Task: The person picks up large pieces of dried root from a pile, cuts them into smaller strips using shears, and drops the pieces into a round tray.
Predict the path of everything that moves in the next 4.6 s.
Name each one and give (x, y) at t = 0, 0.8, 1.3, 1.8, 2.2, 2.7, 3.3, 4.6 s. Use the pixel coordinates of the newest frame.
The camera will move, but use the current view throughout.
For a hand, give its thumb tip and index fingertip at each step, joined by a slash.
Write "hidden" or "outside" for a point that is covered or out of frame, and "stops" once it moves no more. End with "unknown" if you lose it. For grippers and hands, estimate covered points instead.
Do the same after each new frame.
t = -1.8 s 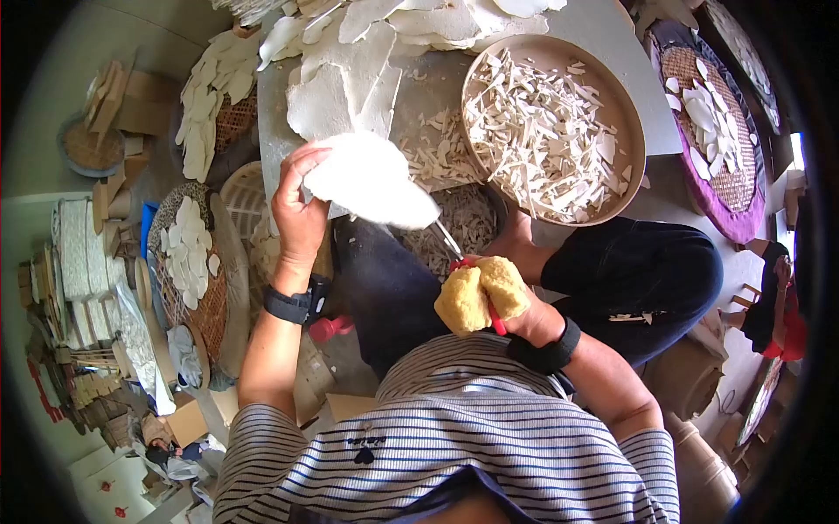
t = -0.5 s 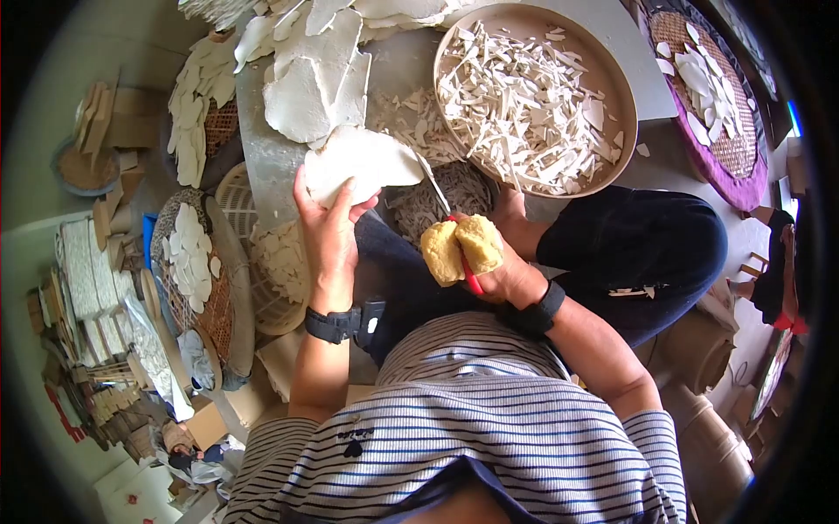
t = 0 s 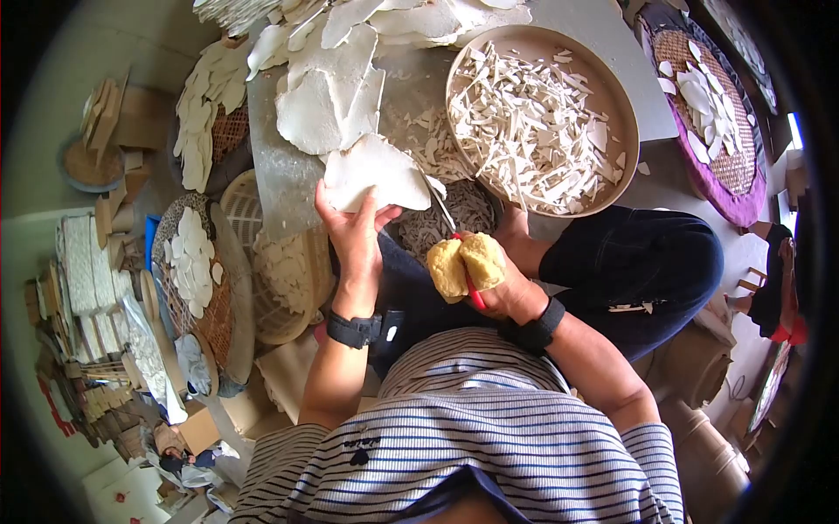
white dried root slice: (376, 176) (385, 186) (393, 198) (398, 209) (388, 202) (381, 202) (352, 184) (376, 193)
left hand: (374, 193)/(333, 177) (388, 196)/(349, 167) (398, 211)/(364, 173) (401, 222)/(371, 174) (376, 214)/(357, 178) (370, 210)/(372, 183) (339, 191)/(352, 185) (361, 209)/(325, 192)
right hand: (463, 239)/(448, 241) (457, 241)/(442, 244) (463, 231)/(444, 240) (447, 263)/(440, 258) (454, 264)/(445, 258) (454, 281)/(450, 267) (451, 295)/(430, 260) (462, 233)/(448, 238)

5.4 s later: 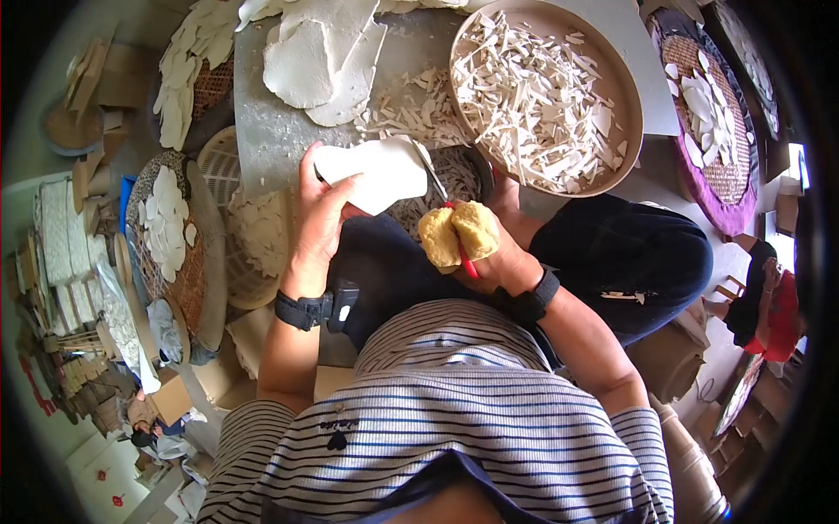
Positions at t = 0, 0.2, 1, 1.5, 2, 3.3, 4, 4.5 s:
red shears with yellow padded handles: (451, 211) (451, 212) (439, 211) (451, 214) (443, 227) (461, 195) (464, 200) (458, 205)
white dried root slice: (375, 173) (372, 174) (304, 174) (340, 207) hidden hidden hidden hidden
broad white dried root slice: (298, 65) (298, 65) (298, 65) (298, 65) (301, 67) (376, 161) (380, 159) (369, 154)
left hand: (359, 176)/(329, 144) (356, 176)/(325, 143) (286, 190)/(288, 169) (314, 231)/(330, 217) (268, 71)/(254, 63) (379, 197)/(337, 152) (383, 197)/(344, 157) (355, 175)/(335, 131)
right hand: (438, 230)/(432, 226) (434, 233)/(428, 231) (443, 236)/(430, 207) (452, 214)/(438, 215) (441, 232)/(430, 232) (469, 177)/(447, 184) (472, 196)/(455, 200) (441, 240)/(430, 230)

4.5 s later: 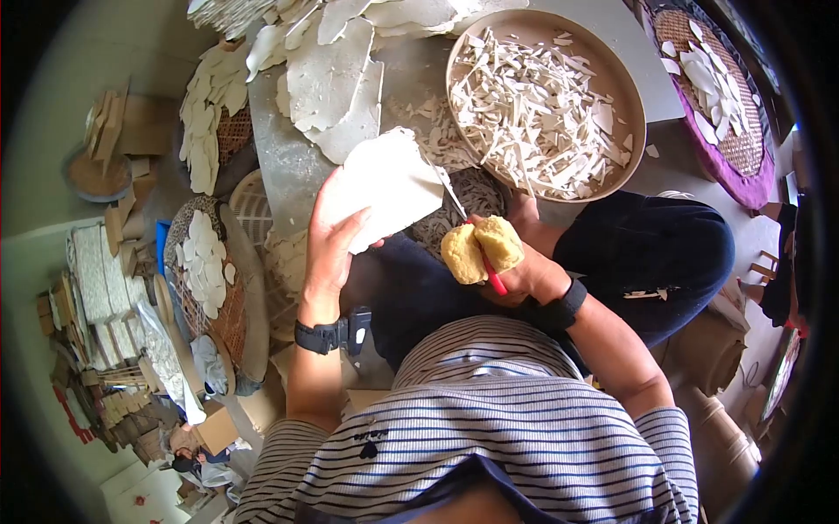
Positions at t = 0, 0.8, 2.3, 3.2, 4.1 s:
red shears with yellow padded handles: (472, 225) (479, 236) (493, 211) (535, 212) (536, 217)
broad white dried root slice: (385, 187) (373, 174) (422, 193) (463, 144) (468, 151)
left hand: (370, 210)/(349, 172) (342, 194)/(346, 185) (383, 218)/(377, 193) (450, 143)/(411, 108) (457, 140)/(438, 97)
right hand: (460, 261)/(449, 253) (488, 239)/(472, 231) (513, 195)/(488, 199) (525, 224)/(525, 211) (524, 231)/(520, 227)

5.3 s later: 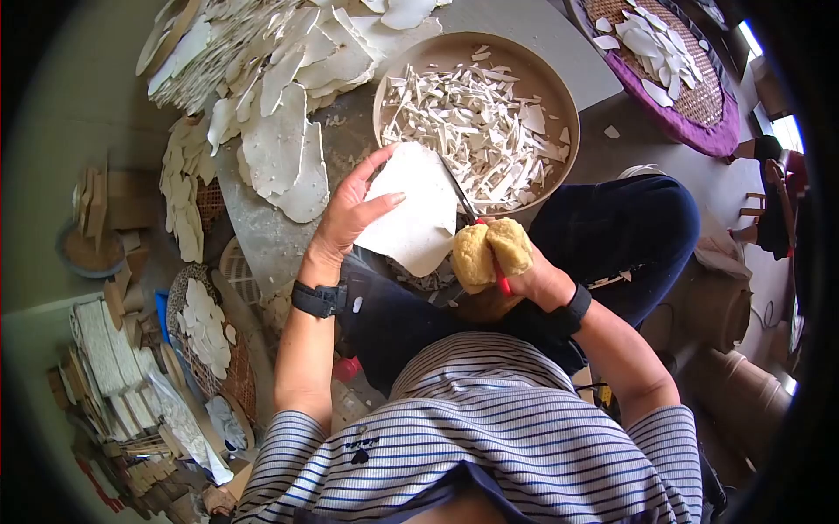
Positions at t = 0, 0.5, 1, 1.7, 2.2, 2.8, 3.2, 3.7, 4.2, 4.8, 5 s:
red shears with yellow padded handles: (482, 227) (490, 225) (486, 228) (480, 226) (482, 240) (483, 225) (466, 233) (457, 246) (441, 259) (425, 262) (433, 255)
broad white dried root slice: (410, 208) (411, 199) (398, 204) (403, 210) (387, 185) (371, 202) (337, 218) (328, 277) (112, 212) hidden hidden
oval white dried root slice: (281, 75) (281, 75) (281, 75) (281, 75) (281, 75) (281, 75) (281, 75) (281, 75) (281, 75) (254, 84) (248, 143)
left hand: (403, 196)/(400, 150) (386, 206)/(363, 171) (377, 204)/(365, 166) (375, 219)/(368, 167) (361, 176)/(363, 150) (329, 229)/(337, 214) (308, 232)/(287, 194) (305, 256)/(309, 218) (196, 173)/(199, 161) (254, 100)/(254, 97) (239, 164)/(242, 151)
right hand: (468, 255)/(464, 235) (488, 241)/(472, 228) (484, 248)/(470, 222) (473, 257)/(458, 239) (471, 253)/(472, 245) (481, 260)/(465, 233) (466, 236)/(453, 231) (458, 241)/(442, 242) (450, 256)/(436, 258) (428, 279)/(420, 263) (436, 265)/(428, 245)

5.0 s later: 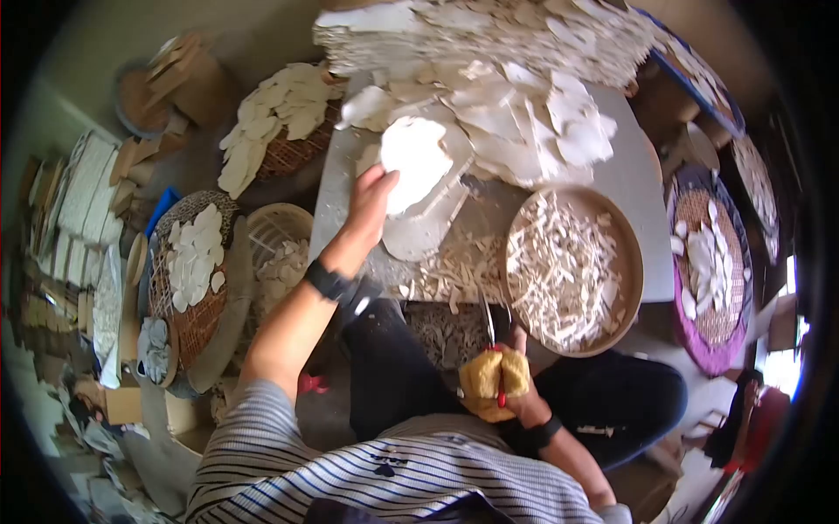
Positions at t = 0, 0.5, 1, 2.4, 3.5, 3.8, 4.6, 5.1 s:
red shears with yellow padded handles: (494, 354) (494, 346) (486, 351) (467, 359) (495, 345) stops
oval white dried root slice: (413, 161) (443, 290) (443, 294) (421, 270) (436, 288) (443, 315) (450, 285) (452, 296)
left hand: (400, 174)/(406, 165) (434, 312)/(411, 274) (435, 311)/(425, 269) (412, 267)/(420, 263) (416, 310)/(411, 283) (420, 333)/(418, 303) (450, 298)/(430, 266) (455, 308)/(434, 273)
right hand: (495, 363)/(492, 343) (511, 343)/(489, 338) (469, 373)/(460, 357) (471, 358)/(455, 357) (473, 367)/(469, 354) (490, 343)/(477, 339) (464, 368)/(462, 358) (468, 364)/(464, 357)

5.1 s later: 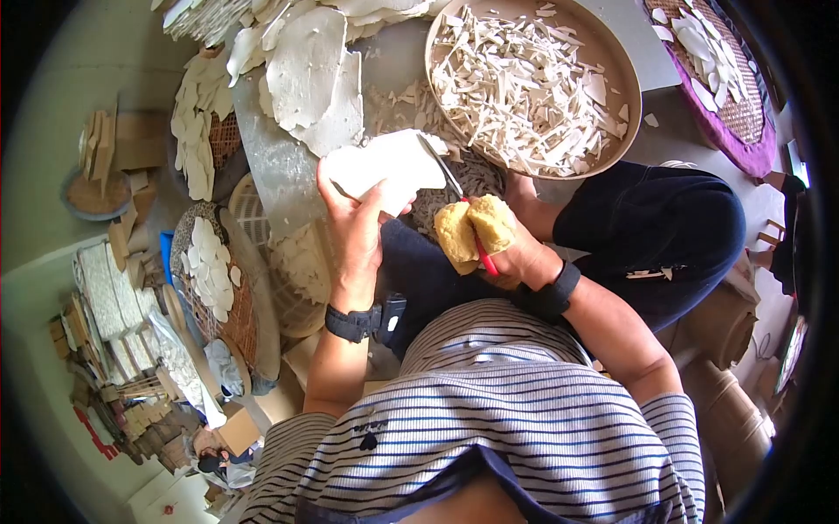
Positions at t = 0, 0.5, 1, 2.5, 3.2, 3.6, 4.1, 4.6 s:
red shears with yellow padded handles: (467, 206) (478, 195) (474, 204) (466, 240) (486, 191) (485, 200) (474, 197) (457, 202)
oval white dried root slice: (384, 169) (400, 171) (397, 149) (369, 165) (416, 189) (388, 142) (390, 144) (378, 167)
left hand: (387, 182)/(349, 156) (392, 179)/(348, 139) (396, 168)/(368, 127) (355, 176)/(360, 177) (400, 213)/(395, 187) (368, 157)/(332, 144) (380, 156)/(338, 126) (371, 177)/(335, 142)
right hand: (450, 237)/(444, 230) (469, 215)/(450, 216) (481, 193)/(464, 213) (464, 274)/(444, 247) (487, 202)/(459, 202) (475, 227)/(461, 210) (468, 217)/(452, 213) (448, 236)/(437, 226)

